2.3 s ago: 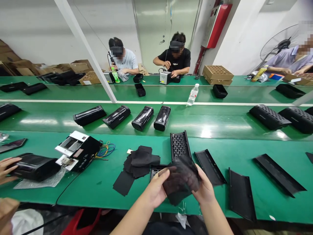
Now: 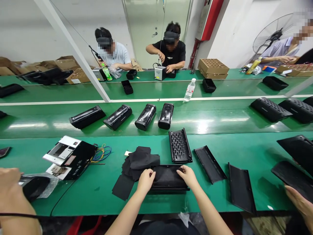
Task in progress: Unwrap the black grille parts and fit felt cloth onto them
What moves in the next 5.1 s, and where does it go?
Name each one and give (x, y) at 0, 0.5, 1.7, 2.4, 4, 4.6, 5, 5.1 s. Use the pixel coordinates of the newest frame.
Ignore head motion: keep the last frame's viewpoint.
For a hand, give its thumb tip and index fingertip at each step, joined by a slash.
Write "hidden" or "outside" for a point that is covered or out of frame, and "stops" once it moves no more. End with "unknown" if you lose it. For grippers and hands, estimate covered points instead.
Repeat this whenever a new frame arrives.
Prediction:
black perforated grille: (169, 178) (169, 177) (177, 197) (184, 185) (221, 142) stops
black felt cloth: (168, 177) (169, 177) (176, 185) (180, 180) (220, 142) stops
left hand: (155, 172)/(153, 178) (155, 176)/(152, 172) (143, 172)/(139, 158) (149, 172)/(145, 156) (138, 161)/(135, 157) (137, 163)/(133, 159) (136, 162)/(135, 163) (138, 160)/(136, 164)
right hand: (177, 171)/(179, 172) (181, 174)/(185, 173) (208, 175)/(208, 173) (208, 171)/(206, 168) (229, 154)/(232, 157) unknown

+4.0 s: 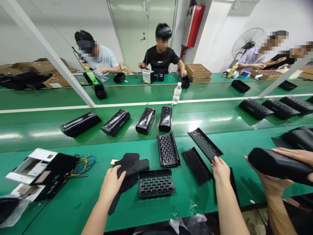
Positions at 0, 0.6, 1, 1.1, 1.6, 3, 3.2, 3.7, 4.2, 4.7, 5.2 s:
black felt cloth: (133, 166) (134, 169) (132, 170) (130, 171) (151, 180) (170, 209) (170, 212) (152, 213) (157, 190) (156, 185) (155, 187)
left hand: (124, 171)/(121, 166) (124, 173)/(120, 169) (123, 172)/(122, 173) (124, 170)/(123, 174) (157, 210)/(165, 203) (136, 191)/(132, 170) (162, 219)/(161, 188) (152, 201)/(157, 194) (146, 181)/(145, 186) (143, 184)/(142, 181) (139, 183)/(138, 179)

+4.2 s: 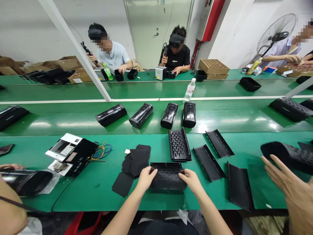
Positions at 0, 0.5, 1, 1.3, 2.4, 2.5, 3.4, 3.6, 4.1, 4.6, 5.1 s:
black perforated grille: (167, 175) (167, 175) (166, 175) (167, 173) (243, 179) (242, 179) (239, 179) stops
black felt cloth: (167, 179) (166, 175) (166, 175) (166, 173) (242, 179) (242, 179) (239, 179) stops
black felt cloth: hidden hidden hidden hidden (140, 158) (140, 158) (141, 162) (143, 169) (163, 200) (171, 191) (175, 199)
left hand: (157, 170)/(156, 175) (153, 173)/(152, 170) (151, 171)/(149, 167) (148, 167)/(146, 162) (139, 165)/(138, 161) (140, 164)/(138, 159) (135, 162)/(135, 162) (141, 162)/(139, 161) (161, 205)/(165, 173) (152, 190)/(152, 176) (137, 171)/(152, 176)
right hand: (178, 173)/(180, 176) (180, 172)/(183, 173) (180, 171)/(184, 173) (184, 169)/(187, 168) (250, 196)/(252, 198) unknown

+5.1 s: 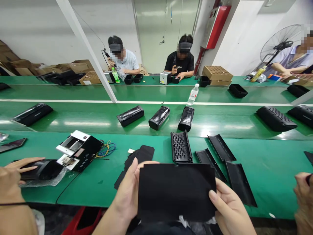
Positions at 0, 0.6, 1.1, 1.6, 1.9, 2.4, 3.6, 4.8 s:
black perforated grille: (168, 173) (168, 173) (168, 173) (168, 173) (168, 173) (168, 173) (167, 175) (170, 179)
black felt cloth: (176, 193) (169, 188) (184, 178) (199, 171) (183, 173) (172, 172) (174, 176) (170, 179)
black felt cloth: hidden hidden (166, 182) (150, 154) stops
left hand: (143, 163)/(156, 170) (167, 180)/(172, 179) (163, 172)/(166, 175) (142, 154)/(141, 149) (166, 167)/(162, 155) (162, 170)/(160, 167) (157, 191)/(161, 186) (154, 171)/(150, 166)
right hand: (210, 190)/(200, 176) (171, 199)/(169, 195) (197, 167)/(193, 168) (213, 167)/(209, 165) (197, 164)/(191, 163) (195, 168)/(187, 166) (167, 172)/(166, 169) (185, 172)/(190, 178)

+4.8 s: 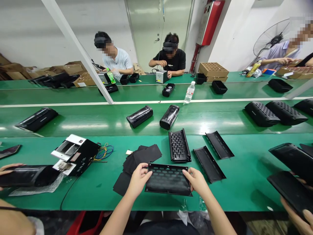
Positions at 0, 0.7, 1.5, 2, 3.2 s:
black perforated grille: (168, 180) (172, 183) (177, 178) (237, 175) (238, 184)
stack of black grilles: (179, 146) (179, 146) (179, 146) (179, 146) (170, 183)
black felt cloth: (168, 180) (172, 194) (181, 178) (238, 174) (238, 184)
left hand: (152, 172)/(148, 167) (149, 170)/(146, 160) (155, 166)/(153, 160) (175, 159)/(169, 156) (159, 179)/(160, 172)
right hand: (183, 171)/(189, 177) (194, 174)/(196, 172) (194, 175)/(191, 174) (238, 194)/(242, 204) (212, 184)/(211, 178)

